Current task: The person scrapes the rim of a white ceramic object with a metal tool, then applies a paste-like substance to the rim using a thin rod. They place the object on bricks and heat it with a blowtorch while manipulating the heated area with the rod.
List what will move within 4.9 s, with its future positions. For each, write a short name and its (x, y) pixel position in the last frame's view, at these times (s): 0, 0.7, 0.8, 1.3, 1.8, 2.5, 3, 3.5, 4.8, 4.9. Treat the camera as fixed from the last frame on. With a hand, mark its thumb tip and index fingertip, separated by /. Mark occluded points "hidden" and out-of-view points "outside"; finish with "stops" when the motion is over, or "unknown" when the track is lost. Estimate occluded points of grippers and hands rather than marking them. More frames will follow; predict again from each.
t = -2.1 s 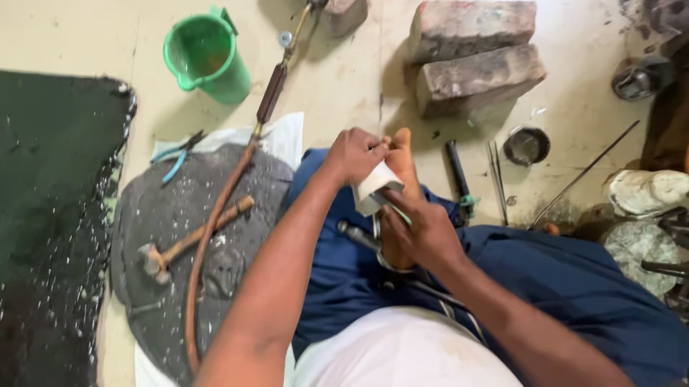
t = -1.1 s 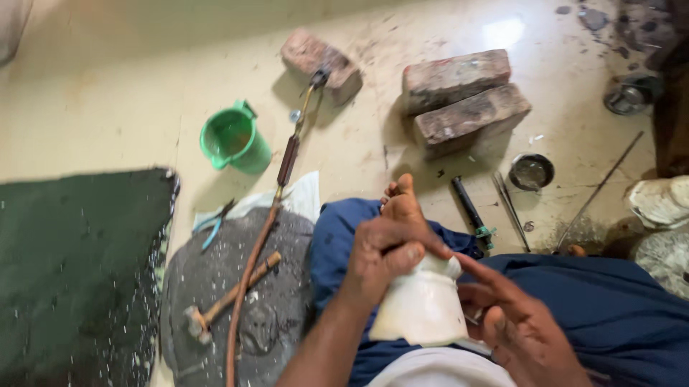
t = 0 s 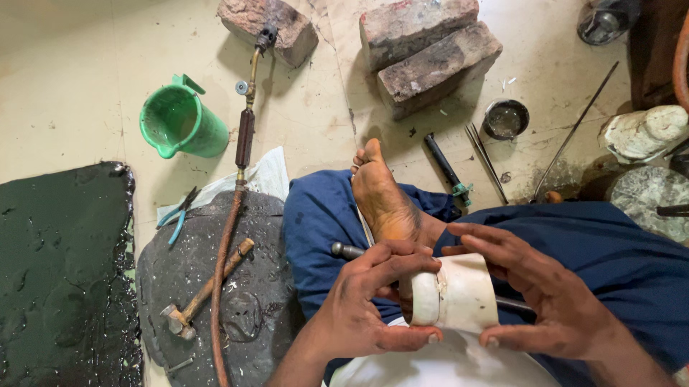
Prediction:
white cup-shaped vessel: (453, 292) (442, 272) (441, 271) (436, 266) (434, 266) (457, 277) (439, 282) (449, 286) (476, 299) (477, 301)
left hand: (435, 341)/(436, 266) (416, 281)/(413, 252) (408, 269)/(411, 252) (392, 246)/(414, 258) (404, 257)/(414, 254) (449, 325)/(434, 240) (433, 299)/(440, 257) (455, 333)/(453, 262) (453, 301)/(466, 268) (452, 301)/(467, 271)
right hand: (481, 339)/(462, 239) (509, 302)/(460, 241) (488, 319)/(459, 244) (474, 277)/(461, 285) (475, 288)/(461, 287) (495, 261)/(474, 260) (481, 304)/(477, 254) (486, 298)/(483, 263) (475, 349)/(508, 283) (473, 352)/(506, 288)

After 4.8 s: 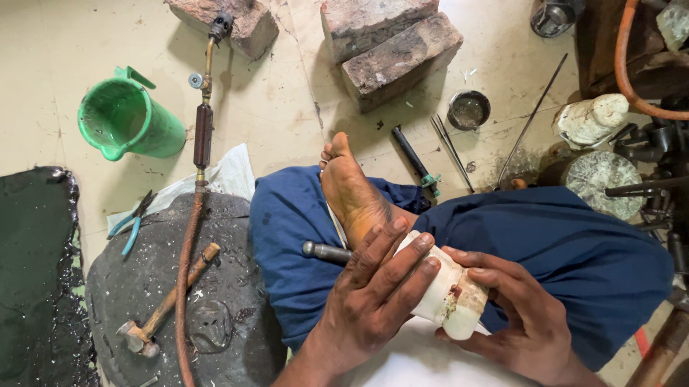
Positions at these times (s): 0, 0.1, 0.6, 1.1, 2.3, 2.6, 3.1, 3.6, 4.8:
white cup-shaped vessel: (444, 288) (445, 291) (450, 306) (448, 305) (458, 278) (459, 277) (457, 276) (457, 281) (422, 255)
left hand: (422, 292)/(433, 259) (421, 292)/(434, 262) (423, 300)/(436, 287) (440, 315)/(450, 293) (464, 339)/(413, 225) (462, 341)/(401, 217) (456, 333)/(417, 223) (457, 343)/(420, 231) (409, 276)/(385, 202)
right hand: (445, 337)/(473, 271) (443, 340)/(472, 275) (450, 359)/(495, 297) (441, 370)/(481, 285) (491, 249)/(458, 213) (499, 245)/(460, 210) (485, 247)/(464, 220) (484, 251)/(459, 228) (438, 304)/(445, 228)

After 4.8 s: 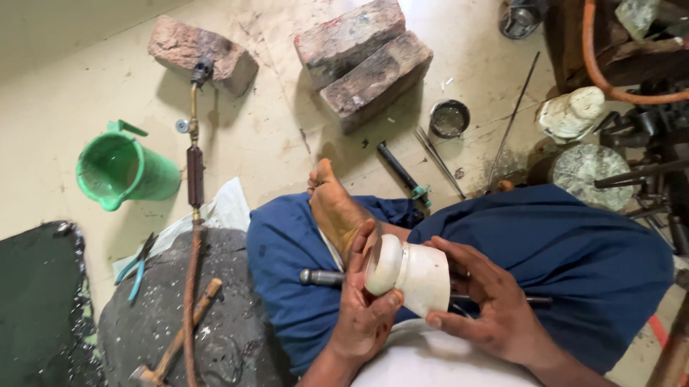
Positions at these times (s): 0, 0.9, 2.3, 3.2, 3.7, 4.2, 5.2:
white cup-shaped vessel: (409, 274) (426, 243) (360, 57) (353, 58) stops
long metal tweezers: (440, 163) (440, 163) (440, 163) (440, 163) (440, 162) (495, 142) (480, 158)
small round metal paste bowl: (449, 118) (449, 118) (449, 118) (449, 118) (449, 118) (449, 118) (458, 150)
left hand: (400, 296)/(373, 222) (413, 283)/(400, 215) (366, 88)/(333, 53) (364, 102)/(310, 45) (296, 173)/(256, 151) (450, 154)/(430, 103) (454, 176)/(453, 132)
right hand: (434, 319)/(434, 242) (456, 268)/(442, 207) (462, 320)/(427, 298) (493, 281)/(469, 263) (450, 179)/(453, 167) (508, 168)/(513, 156) (490, 180)/(476, 164)

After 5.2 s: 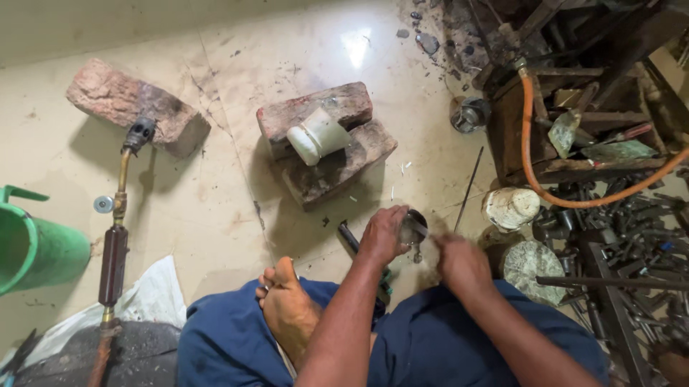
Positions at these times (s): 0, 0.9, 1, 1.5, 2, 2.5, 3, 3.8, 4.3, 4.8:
white cup-shaped vessel: (318, 137) (318, 137) (318, 137) (318, 137) (318, 137) (318, 137) (318, 137) (318, 137) (318, 137) (334, 140)
long metal tweezers: (433, 239) (436, 249) (435, 255) (437, 253) (441, 245) (436, 252) (441, 247) (445, 247) (345, 145) (343, 154)
small round metal paste bowl: (410, 226) (413, 227) (412, 229) (413, 230) (414, 232) (413, 233) (414, 234) (402, 226) (395, 229) (395, 229)
left hand: (406, 249)/(406, 207) (402, 238)/(413, 210) (402, 234)/(412, 211) (405, 230)/(416, 212) (405, 233)/(420, 212) (402, 233)/(419, 213) (405, 235)/(422, 214) (401, 246)/(392, 196) (322, 198)/(299, 169) (334, 160)/(306, 124)
right hand: (440, 259)/(426, 241) (448, 262)/(446, 257) (448, 259)/(448, 257) (446, 269)/(438, 253) (450, 274)/(447, 252) (449, 258)/(446, 253) (451, 260)/(449, 246) (453, 254)/(446, 243) (368, 167)/(360, 152) (371, 171)/(361, 160)

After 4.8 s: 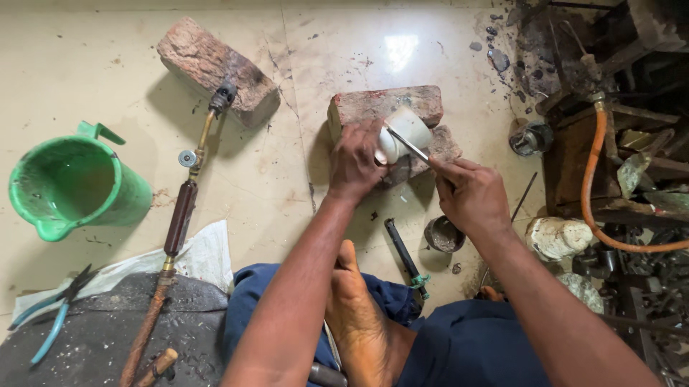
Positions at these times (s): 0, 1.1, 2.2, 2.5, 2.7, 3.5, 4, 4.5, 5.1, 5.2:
white cup-shaped vessel: (402, 135) (442, 183) (434, 193) (441, 206) (435, 206) (441, 214) (447, 222) stops
long metal tweezers: (416, 151) (467, 212) (471, 248) (482, 257) (475, 256) (474, 260) (478, 264) (469, 267) (478, 273) (467, 275)
left hand: (393, 156)/(377, 116) (419, 220)/(406, 162) (435, 239)/(394, 170) (446, 253)/(399, 181) (439, 251)/(397, 183) (448, 259)/(403, 201) (448, 259)/(417, 220) (443, 261)/(421, 228) (432, 259)/(415, 231) (431, 260)/(416, 231)
right hand: (438, 172)/(429, 159) (493, 256)/(494, 233) (492, 286)/(496, 271) (494, 284)/(500, 269) (494, 290)/(498, 274) (495, 295)/(500, 279) (496, 303)/(507, 291) (487, 306)/(496, 294) (495, 313)/(504, 301) (487, 314)/(492, 303)

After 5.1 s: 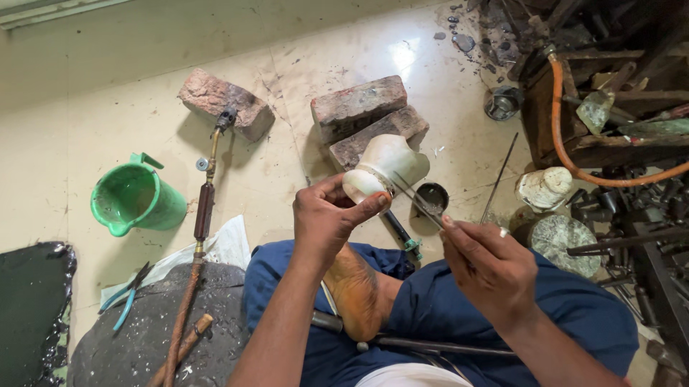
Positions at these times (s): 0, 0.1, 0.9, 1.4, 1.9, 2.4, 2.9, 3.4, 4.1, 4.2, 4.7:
white cup-shaped vessel: (385, 170) (385, 169) (373, 174) (378, 194) (383, 201) (385, 199) (398, 200) (405, 206) (405, 199) stops
long metal tweezers: (422, 203) (415, 208) (476, 220) (451, 221) (460, 233) (467, 226) (424, 231) (416, 230) (430, 238) stops
left hand: (384, 200)/(374, 184) (383, 199)/(374, 183) (358, 189)/(360, 182) (359, 206)/(359, 186) (362, 211)/(361, 188) (354, 201)/(372, 207) (366, 202)/(386, 213) (377, 209)/(389, 212) (366, 199)/(392, 216) (365, 198)/(395, 216) (359, 196)/(392, 217)
right hand: (445, 235)/(443, 220) (440, 239)/(436, 224) (486, 237)/(490, 222) (466, 223)/(463, 224) (477, 241)/(472, 238) (480, 233)/(476, 224) (459, 259)/(451, 243) (448, 263)/(439, 243) (462, 268)/(455, 251) (461, 265)/(455, 251) (460, 271)/(456, 257)

